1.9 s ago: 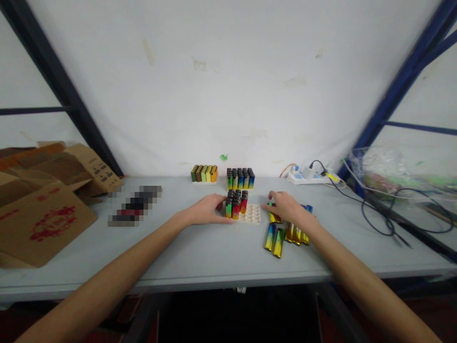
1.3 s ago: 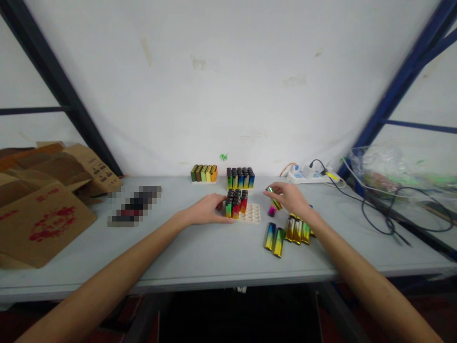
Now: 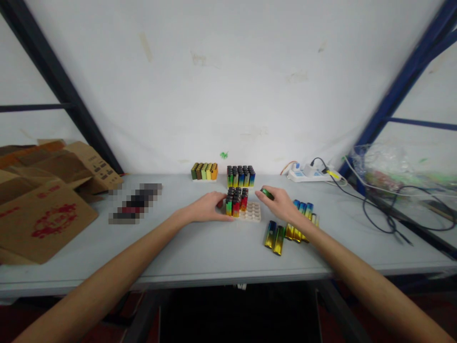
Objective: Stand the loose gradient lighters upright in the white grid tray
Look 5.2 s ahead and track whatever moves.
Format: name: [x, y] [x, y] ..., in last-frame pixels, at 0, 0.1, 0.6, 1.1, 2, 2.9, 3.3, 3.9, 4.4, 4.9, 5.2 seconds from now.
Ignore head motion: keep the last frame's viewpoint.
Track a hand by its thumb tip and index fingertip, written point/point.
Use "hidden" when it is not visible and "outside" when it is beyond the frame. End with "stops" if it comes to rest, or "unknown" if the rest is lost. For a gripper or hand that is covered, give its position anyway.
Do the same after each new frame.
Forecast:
green-gold gradient lighter: [268, 194] [266, 193] [253, 202] [244, 204] [244, 205] [244, 205] [244, 205] [244, 205] hidden hidden hidden
magenta-gold gradient lighter: hidden hidden hidden hidden [272, 199] [278, 188] [273, 189] [248, 208] [243, 208] stops
blue-gold gradient lighter: [270, 234] [270, 234] [270, 234] [270, 234] [270, 234] [270, 234] [270, 234] [270, 234] [270, 234] [270, 238] [275, 214]
right hand: [257, 192]/[268, 201] [255, 193]/[264, 201] [250, 198]/[258, 204] [241, 205]/[247, 207] [269, 202]/[273, 202] [267, 186]/[276, 197] [263, 185]/[269, 194] [247, 204]/[252, 208] [239, 212]/[250, 212] [268, 248]/[261, 223] [271, 226]/[266, 214]

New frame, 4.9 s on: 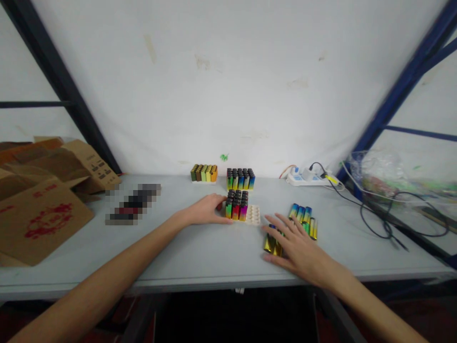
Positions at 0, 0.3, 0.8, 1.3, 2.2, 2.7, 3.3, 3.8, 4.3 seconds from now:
blue-gold gradient lighter: [270, 241] [275, 217] [275, 213] stops
green-gold gradient lighter: [278, 247] [280, 236] [283, 219] stops
blue-gold gradient lighter: [293, 212] [296, 206] [294, 197] stops
blue-gold gradient lighter: [307, 215] [307, 215] [307, 215] [300, 209] [279, 185] [269, 181] [263, 189] [268, 191] [255, 198]
right hand: [267, 251]/[261, 226] [270, 230]/[265, 217] [306, 208]/[301, 197] [286, 203]/[291, 201] [267, 179]/[268, 184] [263, 184]/[257, 182] [255, 192]/[254, 194] [259, 192]/[267, 199] [252, 192]/[257, 200]

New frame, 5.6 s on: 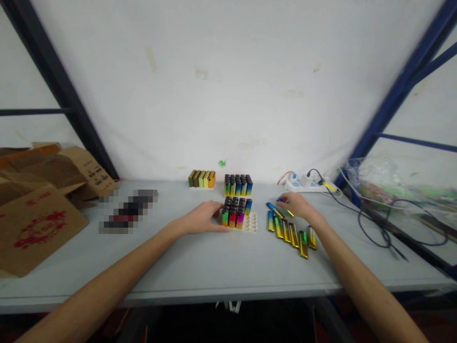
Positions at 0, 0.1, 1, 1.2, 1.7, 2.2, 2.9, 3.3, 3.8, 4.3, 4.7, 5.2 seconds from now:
blue-gold gradient lighter: [274, 210] [274, 210] hidden hidden hidden hidden [274, 210] [272, 194] [279, 193] [270, 196] [256, 208] [248, 209]
blue-gold gradient lighter: [285, 208] [280, 204] [273, 196] [271, 193] [250, 205] [248, 206] [248, 207] [248, 207] [248, 207] [248, 207] [248, 207] hidden
right hand: [277, 203]/[278, 204] [272, 199]/[273, 202] [265, 192]/[271, 202] [263, 190]/[264, 199] [249, 208]/[254, 212] [248, 209]/[253, 211] [272, 205]/[278, 205] [267, 198]/[267, 199] [269, 190]/[278, 202] [261, 195]/[262, 201] [255, 204]/[262, 212] [245, 214]/[253, 218]

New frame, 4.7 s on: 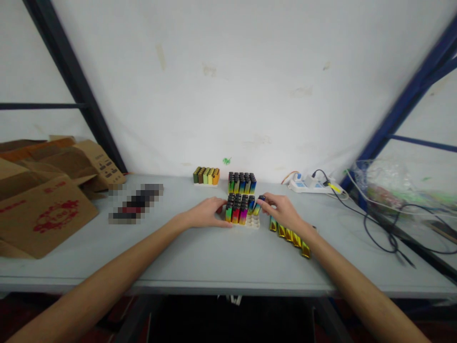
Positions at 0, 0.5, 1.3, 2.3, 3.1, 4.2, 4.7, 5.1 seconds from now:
blue-gold gradient lighter: [273, 223] [274, 223] [274, 222] [275, 196] [272, 200] [256, 211] [251, 214] [251, 213]
right hand: [258, 202]/[265, 210] [248, 212]/[256, 216] [267, 214]/[283, 220] [267, 191]/[270, 203] [260, 196]/[270, 206] [254, 207]/[260, 212] [252, 210]/[258, 214] [258, 213]/[264, 213]

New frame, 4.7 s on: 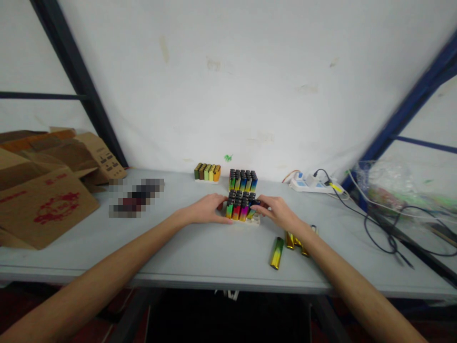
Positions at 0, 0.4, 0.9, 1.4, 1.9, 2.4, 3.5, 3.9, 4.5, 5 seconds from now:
green-gold gradient lighter: [277, 252] [277, 252] [277, 239] [281, 230] [267, 218] stops
green-gold gradient lighter: [289, 239] [289, 239] [289, 235] [289, 232] [274, 220] stops
green-gold gradient lighter: [305, 250] [305, 250] [303, 239] [301, 232] [293, 225] [286, 218] stops
silver-gold gradient lighter: [313, 230] [313, 230] [313, 230] [313, 230] [313, 230] [313, 230] [280, 194] stops
right hand: [252, 208]/[258, 211] [259, 210]/[264, 211] [275, 250]/[271, 245] [283, 239]/[285, 218] [269, 215]/[267, 205] [285, 193]/[292, 200] [281, 193]/[280, 188] unknown

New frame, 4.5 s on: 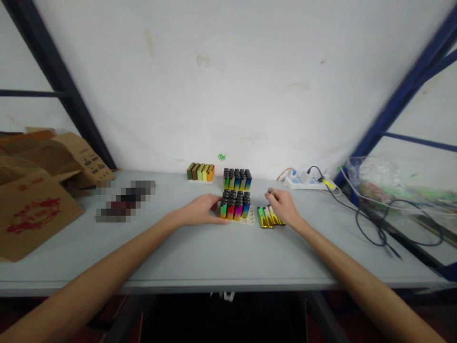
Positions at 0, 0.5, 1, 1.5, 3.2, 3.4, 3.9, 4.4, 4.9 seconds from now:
green-gold gradient lighter: [280, 217] [280, 217] hidden hidden [281, 191] [275, 195] [261, 194] [251, 200] [248, 201]
silver-gold gradient lighter: [273, 194] [271, 193] [258, 199] [244, 212] [239, 215] stops
right hand: [266, 194]/[274, 203] [260, 192]/[267, 199] [258, 195]/[263, 204] [244, 216]/[251, 218] [269, 187]/[275, 199] [266, 193]/[271, 202] [257, 195]/[256, 199] [252, 199]/[255, 205] [248, 206]/[247, 206]

